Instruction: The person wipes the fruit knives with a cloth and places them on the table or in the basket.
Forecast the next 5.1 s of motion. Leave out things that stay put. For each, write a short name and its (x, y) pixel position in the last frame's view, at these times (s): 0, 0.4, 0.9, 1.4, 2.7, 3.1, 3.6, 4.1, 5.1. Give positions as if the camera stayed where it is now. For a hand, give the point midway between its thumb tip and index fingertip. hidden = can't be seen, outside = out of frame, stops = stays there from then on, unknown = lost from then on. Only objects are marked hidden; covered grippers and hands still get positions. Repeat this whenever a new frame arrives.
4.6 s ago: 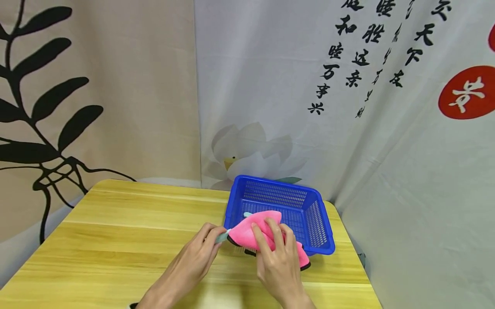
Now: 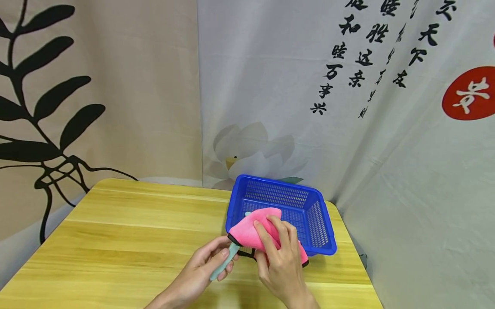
pink cloth with black trim: (263, 233) (272, 223) (257, 242) (253, 246) (274, 222) (255, 243) (250, 245) (259, 232) (251, 251)
fruit knife with mint handle: (234, 247) (237, 244) (230, 238) (231, 242) (234, 241) (229, 232) (230, 238) (230, 249) (231, 241)
left hand: (230, 245) (230, 246) (226, 237) (230, 240) (226, 242) (223, 233) (227, 237) (228, 242) (227, 241)
right hand: (254, 235) (263, 225) (248, 245) (244, 248) (264, 225) (246, 246) (240, 248) (251, 235) (243, 254)

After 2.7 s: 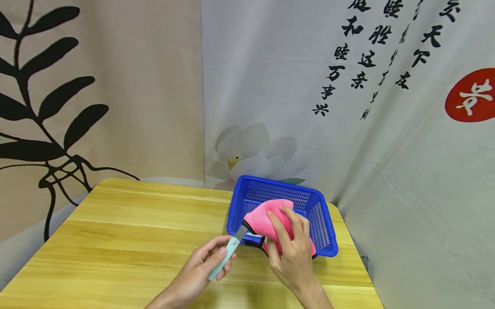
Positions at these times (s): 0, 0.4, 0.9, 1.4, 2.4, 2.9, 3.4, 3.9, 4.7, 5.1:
pink cloth with black trim: (275, 223) (256, 244) (251, 246) (261, 232) (252, 251) (261, 244) (269, 235) (289, 229) (307, 255) (302, 260)
fruit knife with mint handle: (235, 241) (230, 232) (231, 238) (231, 249) (233, 241) (230, 262) (240, 249) (250, 249) (269, 209) (275, 208)
left hand: (227, 242) (225, 234) (228, 238) (229, 243) (229, 242) (232, 249) (234, 250) (241, 250) (259, 211) (264, 207)
right hand: (265, 225) (247, 247) (242, 248) (253, 236) (244, 254) (252, 247) (262, 238) (282, 230) (298, 255) (294, 262)

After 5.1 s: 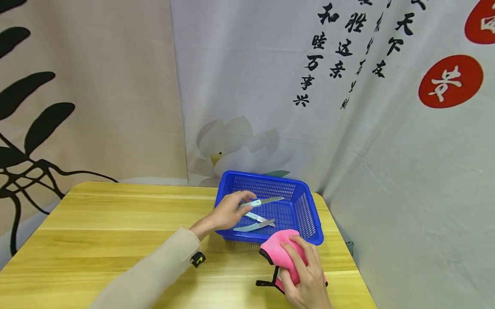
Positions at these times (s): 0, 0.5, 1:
pink cloth with black trim: (288, 253) (270, 260) (223, 284)
fruit knife with mint handle: (259, 203) (258, 224) (258, 224)
left hand: (249, 202) (238, 198) (193, 211)
right hand: (279, 255) (263, 263) (222, 284)

